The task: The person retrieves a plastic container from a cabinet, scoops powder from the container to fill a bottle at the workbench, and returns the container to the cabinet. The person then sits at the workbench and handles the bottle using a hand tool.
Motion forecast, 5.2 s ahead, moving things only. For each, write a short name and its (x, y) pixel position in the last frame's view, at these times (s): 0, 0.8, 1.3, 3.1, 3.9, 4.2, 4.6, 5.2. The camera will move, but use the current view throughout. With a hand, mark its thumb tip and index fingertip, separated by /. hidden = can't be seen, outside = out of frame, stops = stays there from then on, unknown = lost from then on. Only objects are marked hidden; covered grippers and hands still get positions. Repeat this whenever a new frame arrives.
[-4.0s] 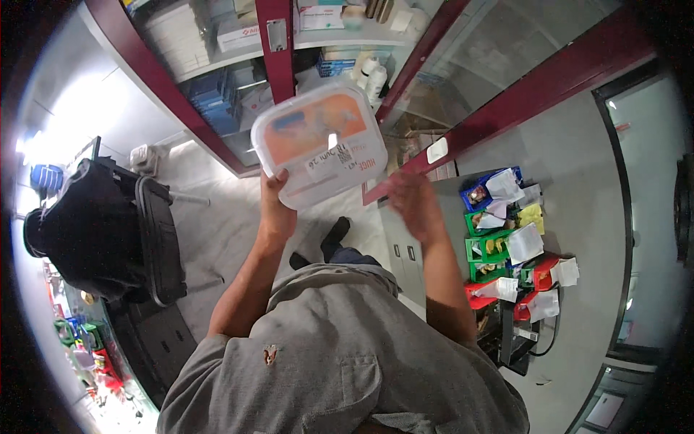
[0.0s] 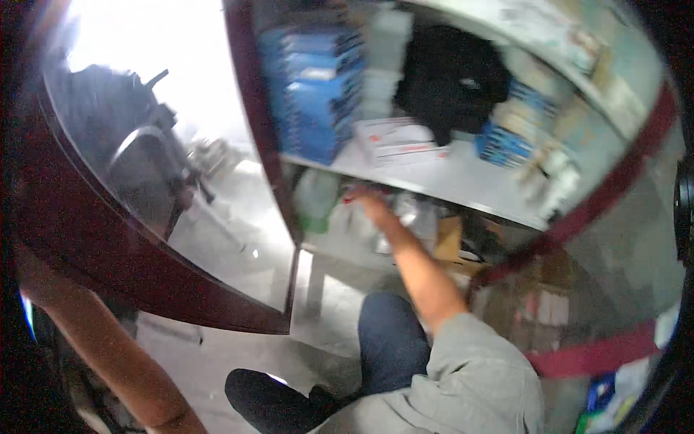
maroon-framed glass cabinet door: (163, 184) outside outside hidden hidden hidden hidden hidden
maroon-framed glass cabinet door: (596, 271) hidden outside hidden hidden hidden hidden hidden
right hand: (327, 201)/(327, 195) (487, 347)/(492, 340) (404, 247)/(412, 247) unknown

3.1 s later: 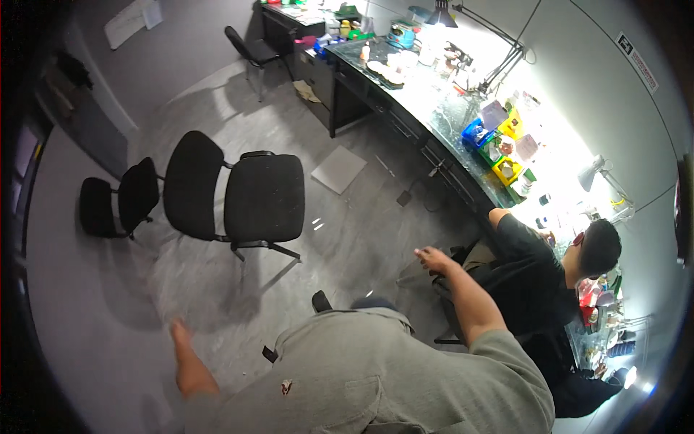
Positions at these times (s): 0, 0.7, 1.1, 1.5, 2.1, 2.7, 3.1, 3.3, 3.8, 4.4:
black office chair with headrest: (222, 197) (240, 194) (238, 177) (190, 131) stops
small translucent bottle cap: hidden (420, 75) (419, 76) (422, 54) (416, 57) (423, 53) (424, 61) (424, 59) (419, 50) (414, 57)
left hand: (170, 309)/(179, 310) (184, 214)/(184, 222) (229, 204)/(225, 212) (332, 89)/(333, 89) (418, 77)/(424, 71) (423, 74)/(426, 71) (425, 69)/(427, 67) (424, 68)/(426, 65) (422, 65)/(424, 60) (417, 69)/(420, 64)
right hand: (414, 248)/(419, 253) (433, 87)/(441, 92) (422, 88)/(425, 83) (420, 63)/(425, 61) (416, 67)/(417, 62) (420, 58)/(426, 61) (430, 51)/(434, 60) (434, 48)/(431, 60) (420, 53)/(427, 58) (411, 64)/(419, 70)

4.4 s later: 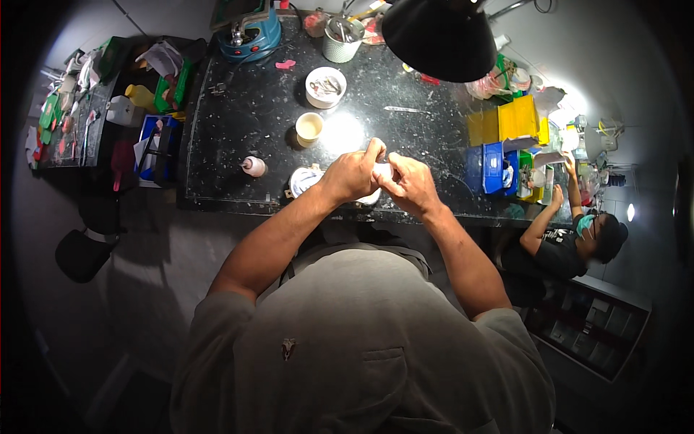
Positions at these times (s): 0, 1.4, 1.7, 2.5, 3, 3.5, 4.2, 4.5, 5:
small bottle of pink powder: (378, 173) (443, 212) (434, 206) (337, 263) (292, 267) (289, 241) stops
small translucent bottle cap: (383, 170) (439, 205) (432, 201) (328, 248) (286, 257) (284, 228) (278, 228) (283, 229) (275, 231)
metal air blow gun: hidden hidden hidden hidden hidden (465, 275) (323, 254) (325, 253) (332, 254)
left hand: (387, 170)/(380, 149) (444, 191)/(442, 207) (438, 186)/(436, 206) (312, 256)/(321, 241) (272, 244)/(288, 243) (276, 217)/(285, 222) (272, 219)/(279, 216) (274, 223)/(283, 216) (281, 219)/(277, 221)
right hand: (374, 174)/(391, 170) (328, 286)/(332, 285) (330, 267)/(334, 267) (348, 205)/(349, 199) (468, 215)/(472, 206) (481, 278)/(480, 264) (316, 262)/(321, 252) (317, 258)/(322, 249) (324, 261)/(329, 251)

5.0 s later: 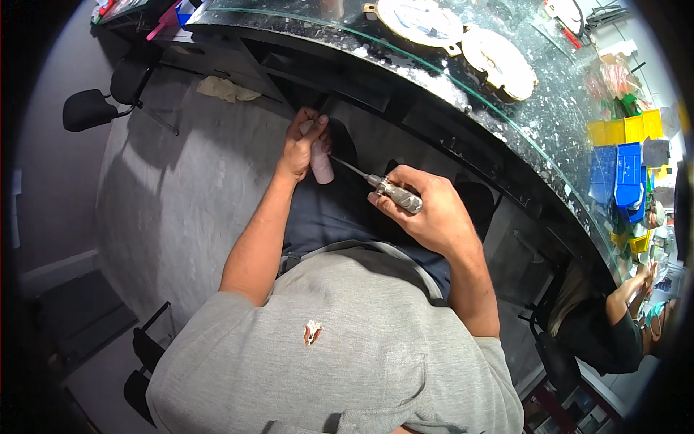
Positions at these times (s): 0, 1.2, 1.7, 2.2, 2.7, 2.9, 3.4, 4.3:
small bottle of pink powder: (320, 159) (319, 155) (324, 158) (325, 158) (311, 149) (311, 144) (316, 146) (317, 144)
small translucent bottle cap: (309, 129) (312, 128) (323, 131) (326, 132) (300, 127) (309, 121) (311, 121) (314, 118)
metal air blow gun: (395, 193) (422, 216) (387, 197) (401, 195) (405, 195) (389, 197) (382, 192) (373, 196)
left hand: (328, 118)/(319, 121) (319, 120)/(321, 119) (315, 113)/(336, 122) (321, 116)/(342, 133) (321, 117)/(319, 121) (305, 112)/(318, 111) (314, 118)/(315, 111) (304, 112)/(328, 106)
right hand: (375, 199)/(390, 190) (405, 219)/(414, 209) (369, 201)/(380, 187) (383, 194)/(395, 180) (387, 200)/(394, 181) (373, 202)/(383, 180) (366, 193)/(377, 177) (362, 201)/(372, 189)

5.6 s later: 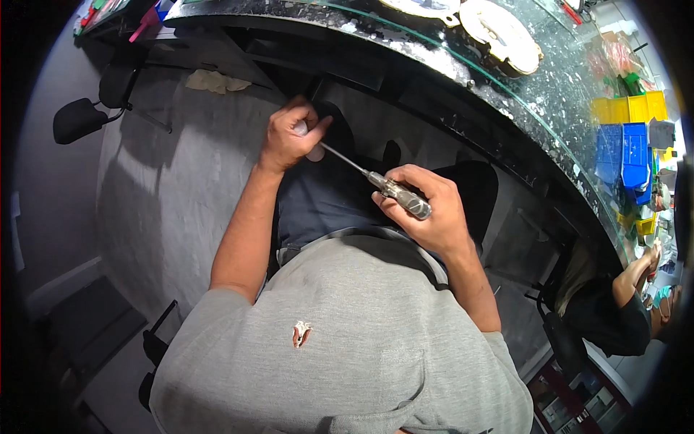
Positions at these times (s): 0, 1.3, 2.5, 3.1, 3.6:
metal air blow gun: (399, 194) (415, 208) (427, 185) outside outside
left hand: (327, 117)/(312, 121) (306, 113)/(314, 120) (313, 105)/(317, 119) stops
right hand: (386, 198)/(391, 180) (400, 216)/(405, 203) (401, 184)/(409, 158) outside outside

